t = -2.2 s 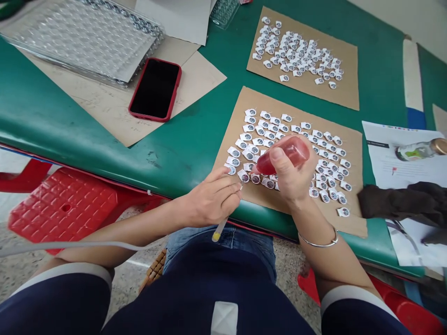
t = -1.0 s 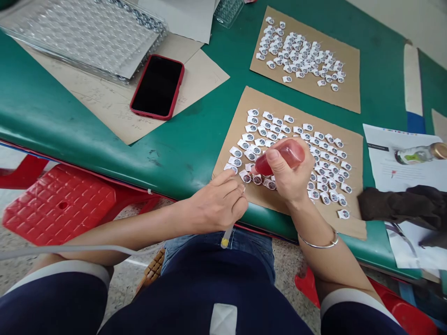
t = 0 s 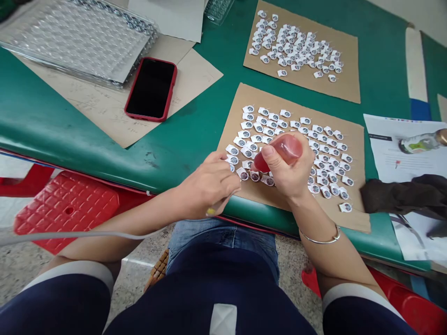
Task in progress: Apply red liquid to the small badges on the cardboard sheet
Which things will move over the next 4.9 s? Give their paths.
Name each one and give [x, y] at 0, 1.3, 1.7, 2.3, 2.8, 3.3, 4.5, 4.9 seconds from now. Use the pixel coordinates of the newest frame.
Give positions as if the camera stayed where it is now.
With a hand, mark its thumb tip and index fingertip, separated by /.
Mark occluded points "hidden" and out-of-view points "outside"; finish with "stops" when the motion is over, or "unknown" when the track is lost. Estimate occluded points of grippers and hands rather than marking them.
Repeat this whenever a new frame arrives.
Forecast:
red liquid squeeze bottle: [277, 154] [283, 178] [289, 185] [284, 184] [281, 184] [278, 186] [275, 185] [283, 190]
metal tweezers with yellow end: [221, 198] [223, 148] stops
left hand: [237, 185]/[236, 189] [240, 168]/[236, 167] stops
right hand: [260, 149]/[271, 146] [261, 177]/[280, 158] [278, 179]/[288, 172] [273, 178]/[283, 172] [269, 179]/[280, 173] [265, 182]/[278, 173] [261, 184]/[274, 173] [273, 190]/[286, 177]

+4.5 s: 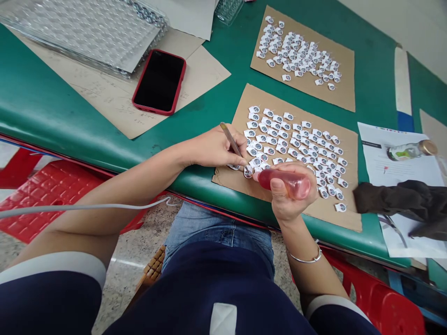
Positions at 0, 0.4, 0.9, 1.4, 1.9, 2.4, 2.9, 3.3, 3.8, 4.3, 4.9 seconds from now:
red liquid squeeze bottle: [283, 181] [292, 186] [372, 116] [311, 132] [281, 142] [264, 150] [263, 150] [263, 149] [265, 147] stops
metal tweezers with yellow end: [233, 142] [234, 142] [201, 172] [206, 189] [212, 198] [223, 207] [223, 208] [222, 208] stops
left hand: [246, 165]/[243, 163] [247, 165]/[243, 163] [222, 169]/[225, 167] [224, 179]/[230, 177] [225, 183]/[225, 186] [233, 189]/[226, 196] [233, 187]/[226, 196] [233, 187]/[226, 195] [233, 187]/[226, 194] [235, 187]/[228, 192] [231, 183]/[226, 194]
right hand: [270, 180]/[282, 169] [282, 185]/[295, 173] [387, 98]/[355, 105] [320, 117]/[301, 125] [274, 134]/[273, 133] [247, 146]/[256, 142] [247, 147]/[255, 143] [248, 145]/[256, 141] [249, 143]/[259, 139] [251, 141]/[261, 139] [247, 145]/[259, 143]

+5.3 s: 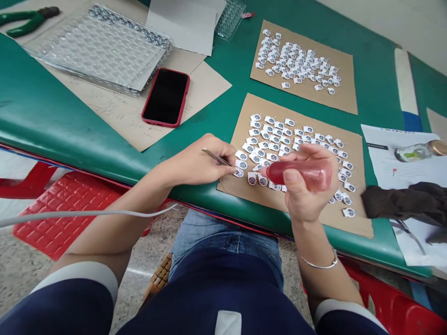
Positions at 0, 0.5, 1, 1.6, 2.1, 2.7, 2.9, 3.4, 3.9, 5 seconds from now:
red liquid squeeze bottle: [297, 173] [282, 182] [279, 181] [278, 184] [277, 184] [277, 185] [276, 185] [273, 184] [271, 184] [351, 147]
metal tweezers with yellow end: [219, 159] [212, 155] [212, 156] [212, 154] [212, 155] [213, 155] [212, 154] [213, 154] [213, 154] [208, 149]
left hand: [232, 168]/[230, 173] [231, 168]/[229, 169] [231, 168]/[229, 169] [231, 168]/[229, 169] [231, 169]/[229, 169] [230, 168]/[228, 169] [230, 168]/[228, 169] [230, 168]/[229, 169] [229, 169]/[229, 169] [231, 161]/[228, 160]
right hand: [282, 173]/[301, 151] [268, 178]/[279, 169] [265, 177]/[275, 168] [264, 179]/[275, 171] [263, 180]/[273, 172] [263, 179]/[271, 172] [262, 180]/[271, 171] [260, 180]/[269, 172] [258, 181]/[267, 172] [360, 133]/[341, 128]

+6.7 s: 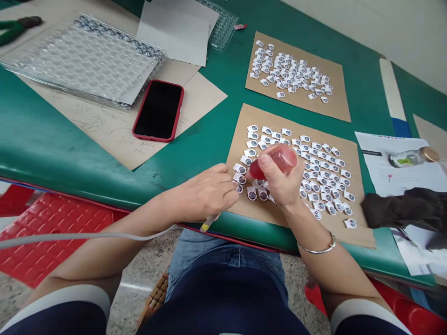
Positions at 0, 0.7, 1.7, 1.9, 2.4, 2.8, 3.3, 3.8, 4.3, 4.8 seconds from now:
red liquid squeeze bottle: [272, 163] [270, 161] [272, 160] [274, 160] [276, 163] [276, 164] [276, 165] [280, 171] [272, 169] [273, 169]
metal tweezers with yellow end: [217, 210] [215, 209] [213, 206] [212, 205] [212, 203] [215, 192] [222, 170] [222, 150] stops
left hand: [234, 194]/[223, 203] [228, 192]/[220, 203] [224, 191]/[221, 201] [226, 191]/[224, 199] [232, 191]/[226, 198] [236, 189]/[234, 193] [237, 178]/[235, 182] [237, 174]/[236, 172] stops
right hand: [257, 157]/[260, 159] [257, 155]/[260, 156] [257, 153]/[261, 156] [258, 153]/[262, 156] [258, 158]/[266, 160] [257, 160]/[265, 161] [256, 160]/[265, 162] [265, 166]/[267, 163] [255, 168]/[260, 163] [255, 167]/[260, 166]

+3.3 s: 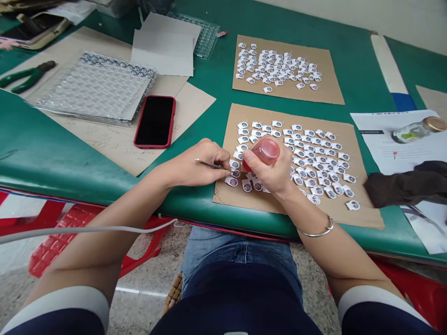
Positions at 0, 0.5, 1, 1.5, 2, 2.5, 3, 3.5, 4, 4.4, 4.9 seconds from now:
red liquid squeeze bottle: [261, 154] [264, 159] [257, 158] [258, 158] [259, 158] [260, 157] [261, 156] [263, 154] [264, 154] [264, 154] [291, 144]
metal tweezers with yellow end: [213, 166] [211, 148] [210, 146] stops
left hand: [228, 172]/[227, 175] [228, 168]/[227, 166] [227, 166]/[226, 165] stops
right hand: [241, 152]/[251, 153] [249, 156]/[252, 154] [241, 159]/[247, 155] [240, 159]/[247, 158] [241, 157]/[248, 157] [243, 154]/[250, 155] [245, 151]/[250, 154] [247, 150]/[253, 152] [247, 149]/[254, 151] [247, 148]/[255, 150] [282, 133]/[276, 138]

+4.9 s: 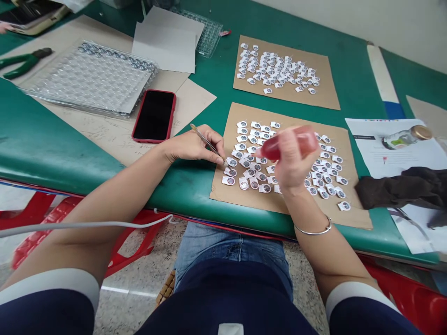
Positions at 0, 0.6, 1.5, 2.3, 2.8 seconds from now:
red liquid squeeze bottle: [288, 144] [343, 120] [337, 134] [320, 140] [317, 141]
metal tweezers with yellow end: [207, 142] [220, 136] [227, 155] [230, 166] [232, 168]
left hand: [224, 164]/[223, 161] [245, 147]/[241, 145] [239, 165]/[238, 167] [244, 172]/[246, 174] [245, 172]/[246, 175]
right hand: [280, 133]/[274, 138] [353, 100]/[337, 104] [361, 116]/[326, 123] [330, 127]/[317, 127] [327, 125]/[311, 128]

